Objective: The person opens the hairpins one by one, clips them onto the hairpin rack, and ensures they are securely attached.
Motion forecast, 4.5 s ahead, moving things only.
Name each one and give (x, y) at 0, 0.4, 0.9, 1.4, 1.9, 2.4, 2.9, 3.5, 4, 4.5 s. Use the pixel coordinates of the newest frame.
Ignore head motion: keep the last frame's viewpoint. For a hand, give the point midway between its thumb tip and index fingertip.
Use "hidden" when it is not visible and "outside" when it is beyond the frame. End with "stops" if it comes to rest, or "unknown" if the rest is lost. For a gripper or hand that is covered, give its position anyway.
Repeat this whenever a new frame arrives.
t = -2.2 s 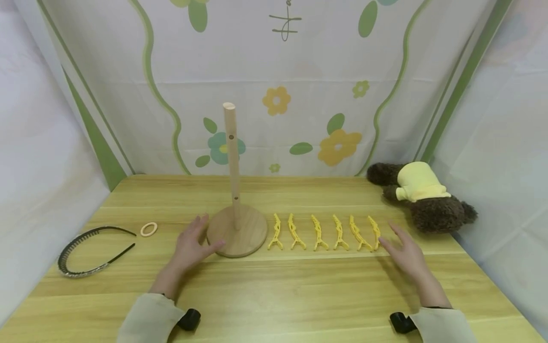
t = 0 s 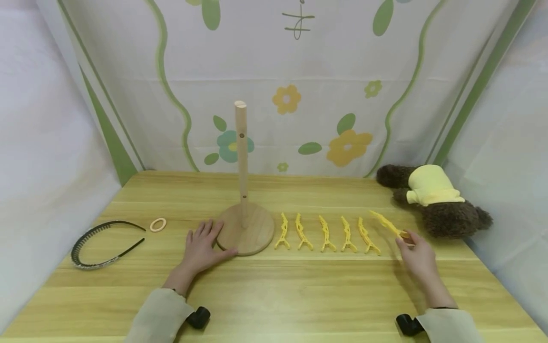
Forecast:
yellow hair clip: (388, 225) (347, 203) (282, 205) (256, 215) (247, 217) stops
right hand: (403, 234) (364, 212) (298, 209) (269, 215) (261, 217) (262, 216) (288, 205) (362, 221) (377, 242) (383, 245)

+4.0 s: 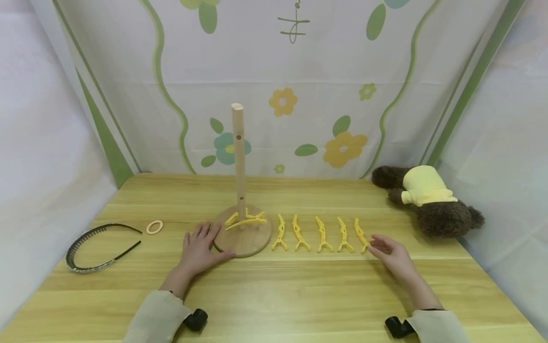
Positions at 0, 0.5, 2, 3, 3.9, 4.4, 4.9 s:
yellow hair clip: (361, 235) (361, 235) (345, 213) (248, 212) stops
right hand: (372, 242) (378, 245) (362, 219) (264, 208) (257, 209) (269, 199) (329, 209)

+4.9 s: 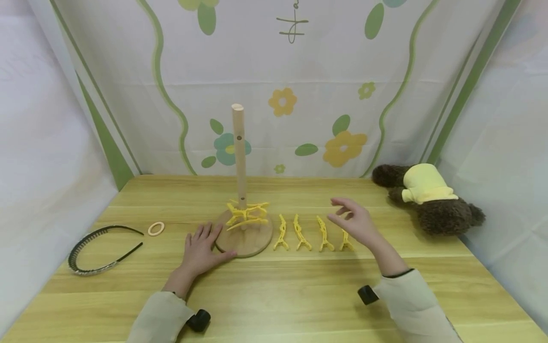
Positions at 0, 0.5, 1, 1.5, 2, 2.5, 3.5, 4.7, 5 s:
yellow hair clip: (345, 238) (345, 238) (345, 238) (345, 232) (350, 230) (343, 208) (252, 192) (244, 197) (245, 199)
right hand: (330, 208) (353, 232) (353, 243) (352, 241) (360, 242) (359, 215) (266, 196) (257, 196) (276, 188)

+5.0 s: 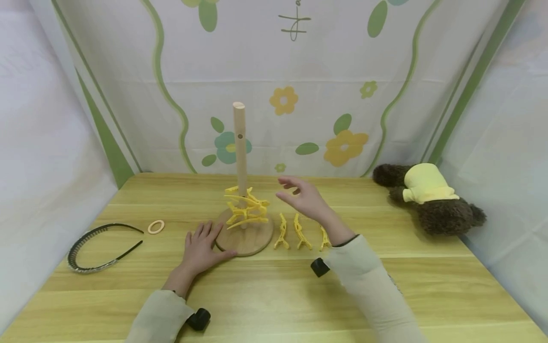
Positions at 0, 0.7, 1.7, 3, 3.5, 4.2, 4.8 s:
yellow hair clip: (325, 239) (325, 239) (325, 230) (288, 182) (254, 179) (244, 180) (244, 181)
right hand: (276, 187) (329, 224) (330, 242) (305, 190) (271, 182) (261, 181) (262, 182)

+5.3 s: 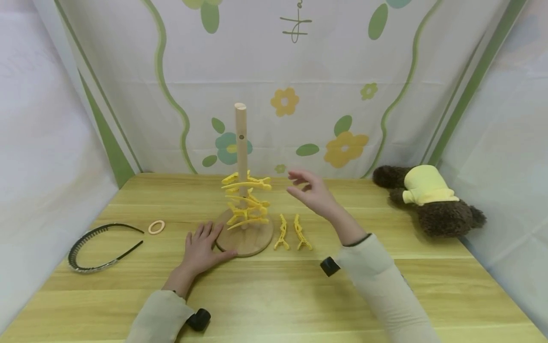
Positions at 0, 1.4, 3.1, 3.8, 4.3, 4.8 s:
yellow hair clip: (300, 232) (304, 232) (296, 164) (244, 169) stops
right hand: (287, 182) (318, 240) (313, 167) (263, 166) stops

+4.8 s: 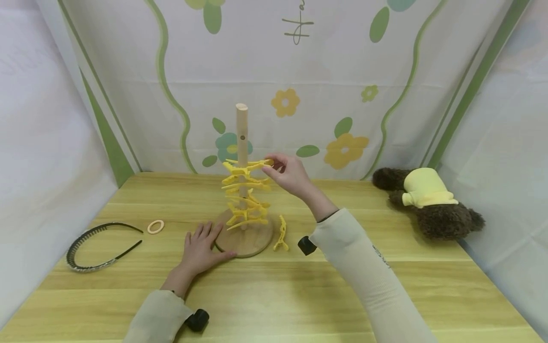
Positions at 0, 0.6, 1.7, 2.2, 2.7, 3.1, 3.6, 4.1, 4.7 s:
yellow hair clip: (282, 232) (282, 232) (283, 232) (292, 230) (295, 228) (302, 225) (319, 184) (295, 148) (254, 146)
right hand: (262, 164) (293, 195) (287, 244) (306, 236) (303, 241) (313, 234) (337, 190) (313, 153) (273, 150)

